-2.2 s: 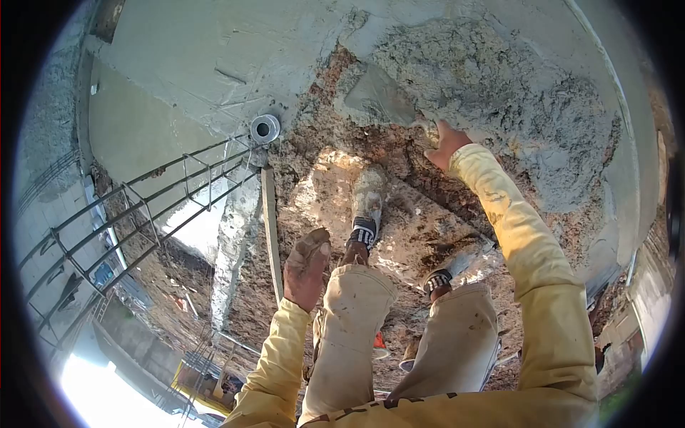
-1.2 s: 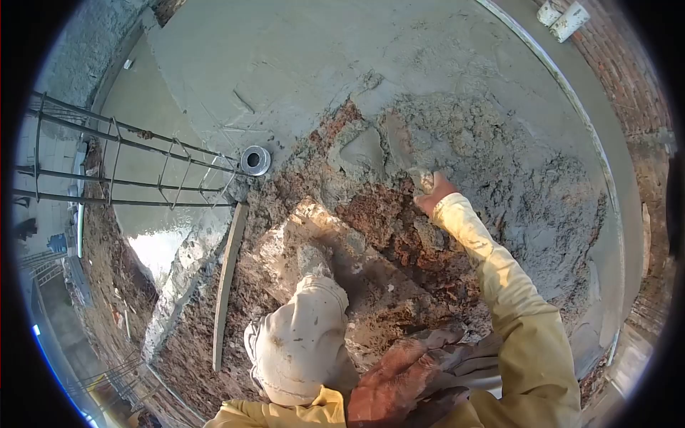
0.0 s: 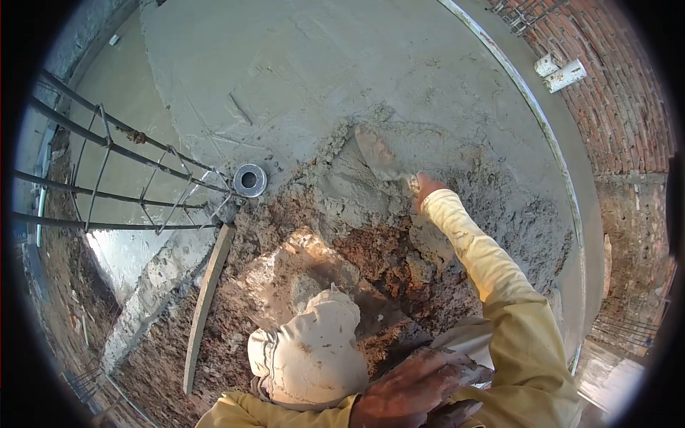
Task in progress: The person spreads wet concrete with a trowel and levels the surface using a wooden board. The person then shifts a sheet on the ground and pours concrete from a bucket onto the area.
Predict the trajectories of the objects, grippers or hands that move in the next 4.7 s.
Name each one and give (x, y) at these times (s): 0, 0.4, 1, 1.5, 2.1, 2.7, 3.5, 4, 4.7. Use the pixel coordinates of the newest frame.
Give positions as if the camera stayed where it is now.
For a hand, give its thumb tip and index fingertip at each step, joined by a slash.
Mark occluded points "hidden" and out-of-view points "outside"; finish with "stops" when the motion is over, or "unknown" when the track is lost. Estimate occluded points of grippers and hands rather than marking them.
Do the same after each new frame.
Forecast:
metal trowel with wooden handle: (383, 162) (337, 159) (396, 181) (364, 217) (515, 206) (452, 283) (554, 288) (507, 287) (553, 275)
left hand: (469, 407)/(481, 370) (462, 410)/(471, 374) (460, 425)/(469, 394) (473, 418)/(482, 391) (486, 410)/(489, 390) (490, 401)/(491, 382) (510, 353)/(505, 340) (476, 361)/(488, 347) (488, 352)/(497, 343)
right hand: (418, 204)/(423, 179) (383, 187)/(378, 164) (435, 203)/(431, 189) (392, 221)/(402, 225) (514, 248)/(510, 246) (453, 313)/(461, 298) (542, 296)/(541, 299) (504, 316)/(506, 309) (544, 292)/(550, 286)

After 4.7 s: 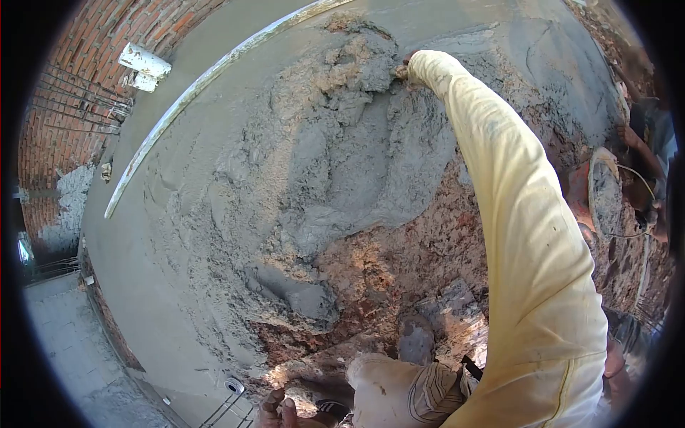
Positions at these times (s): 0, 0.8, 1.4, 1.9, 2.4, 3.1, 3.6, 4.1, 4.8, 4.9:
metal trowel with wooden handle: (381, 71) (349, 40) (363, 102) (272, 91) (433, 112) (375, 100) (346, 135) (299, 197) (263, 130) (247, 182)
left hand: (291, 408)/(287, 398) (301, 398)/(293, 384) (307, 405)/(292, 390) (299, 393)/(290, 382) (309, 391)/(305, 375) (309, 389)/(297, 378) (302, 427)/(288, 409) outside/(287, 423) outside outside
right hand: (409, 91)/(405, 71) (374, 81)/(375, 79) (407, 136)/(409, 125) (273, 119)/(280, 119) (403, 122)/(411, 141) (355, 120)/(376, 112) (361, 179)/(384, 146) (328, 204)/(339, 198) (297, 163)/(291, 142) (287, 194)/(279, 177)

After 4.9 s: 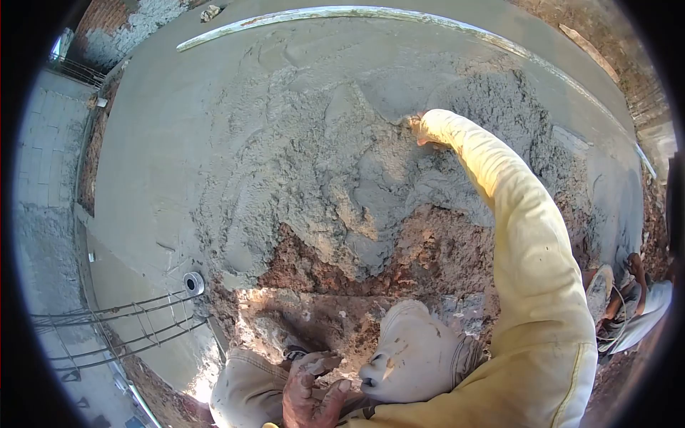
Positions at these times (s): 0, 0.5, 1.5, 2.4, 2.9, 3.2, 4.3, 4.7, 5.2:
metal trowel with wooden handle: (391, 109) (376, 208) (256, 233) (273, 243) (318, 292) (318, 303) stops
long narrow wooden board: (222, 342) (222, 342) (222, 342) (242, 382) (241, 374) (233, 374) (200, 288) (170, 244) (175, 260)
left hand: (338, 382)/(328, 361) (298, 424)/(260, 396) (227, 347)/(219, 342) (246, 383)/(234, 386) (249, 390)/(240, 388) (239, 384)/(227, 381) (219, 343)/(210, 342) (165, 240)/(167, 251) (172, 253)/(173, 262)
right hand: (421, 141)/(416, 126) (424, 217)/(422, 201) (266, 238)/(286, 229) (265, 248)/(268, 225) (333, 310)/(328, 284) (325, 320)/(317, 297) (274, 307)/(273, 289) (275, 275)/(277, 256) (299, 242)/(307, 215)

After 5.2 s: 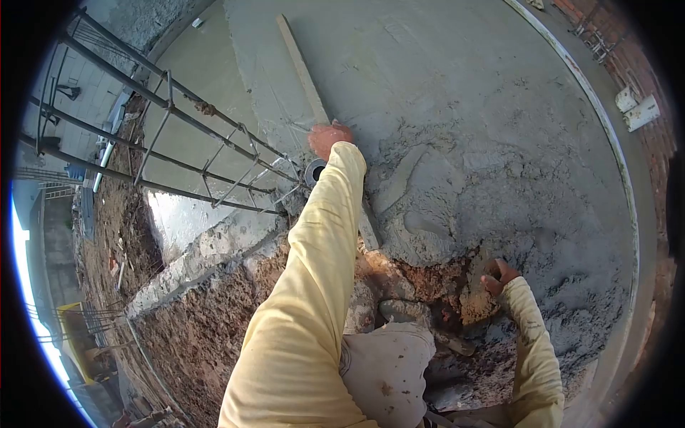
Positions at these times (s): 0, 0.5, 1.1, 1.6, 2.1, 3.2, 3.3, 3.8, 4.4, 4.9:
long narrow wooden board: (326, 131) (322, 129) (363, 119) (441, 123) (474, 165) (549, 179) (553, 191) (512, 262) (499, 175) (473, 109)
left hand: (335, 123)/(323, 131) (325, 121)/(313, 130) (370, 114)/(353, 112) (435, 133)/(416, 116) (452, 177)/(443, 155) (481, 206)/(474, 181) (480, 216)/(474, 192) (423, 271)/(441, 243) (395, 219)/(404, 195) (380, 202)/(377, 174)
right hand: (482, 279)/(496, 260) (507, 281)/(510, 268) (533, 281)/(538, 268) (543, 294)/(549, 279) (547, 300)/(552, 286) (520, 201)/(551, 197) (512, 180)/(551, 191) (499, 251)/(523, 273) (492, 169)/(529, 179) (459, 118)/(493, 109)

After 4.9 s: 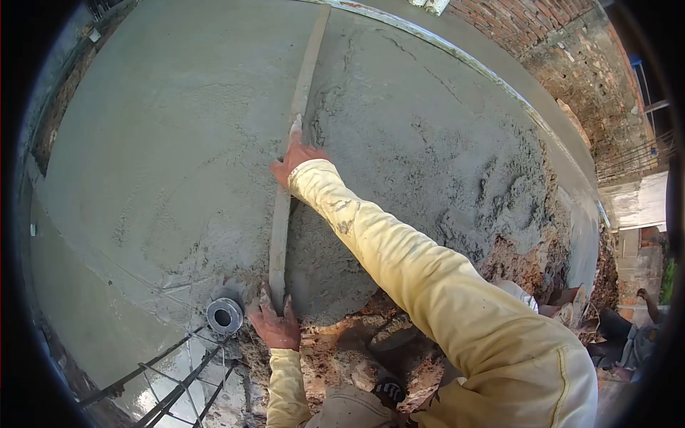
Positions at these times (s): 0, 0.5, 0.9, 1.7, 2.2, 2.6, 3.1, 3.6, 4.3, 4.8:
long narrow wooden board: (288, 160) (301, 142) (355, 140) (455, 156) (493, 172) (491, 165) (509, 168) (528, 193) (541, 231) (540, 251)
left hand: (287, 300)/(262, 284) (297, 279)/(272, 264) (314, 262)/(297, 238) (394, 237)/(387, 212) (434, 239)/(437, 212) (428, 250)/(433, 217) (459, 217)/(466, 199) (489, 224)/(497, 205) (507, 255)/(512, 237) (495, 284)/(507, 264)
right hand: (281, 168)/(304, 126) (299, 131)/(311, 99) (355, 127)/(377, 98) (454, 143)/(474, 131) (486, 160)/(507, 156) (494, 157)/(513, 150) (509, 159)/(524, 155) (526, 181)/(538, 180) (541, 219)/(553, 223) (547, 238)/(557, 241)

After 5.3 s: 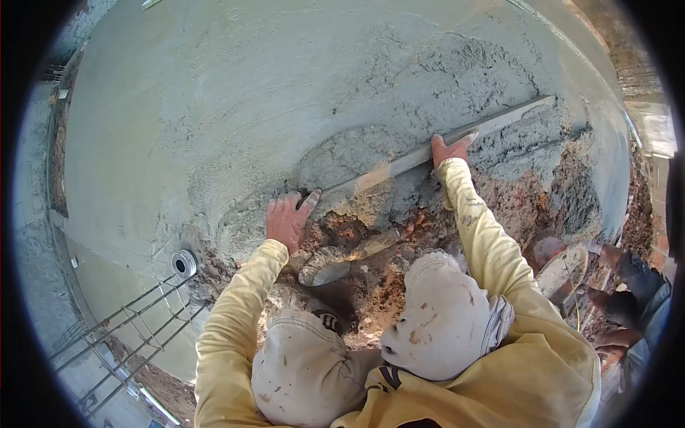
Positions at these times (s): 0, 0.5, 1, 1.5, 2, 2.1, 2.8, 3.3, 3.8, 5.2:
long narrow wooden board: (415, 158) (382, 125) (258, 116) (374, 97) (488, 126) (498, 128) (429, 115) (347, 66) (419, 67) (564, 158)
left hand: (305, 221)/(314, 194) (286, 216)/(283, 188) (246, 257)/(234, 243) (311, 204)/(303, 179) (410, 188)/(415, 159) (409, 201)/(415, 165) (317, 181)/(326, 152) (275, 204)/(262, 179) (346, 175)/(342, 146) (511, 192)/(519, 169)
right hand: (434, 139)/(471, 141) (412, 82)/(461, 74) (257, 113)/(273, 72) (391, 54)/(413, 65) (494, 104)/(517, 104) (507, 113)/(534, 112) (441, 98)/(477, 100) (344, 61)/(378, 34) (418, 55)/(447, 41) (566, 147)/(580, 156)

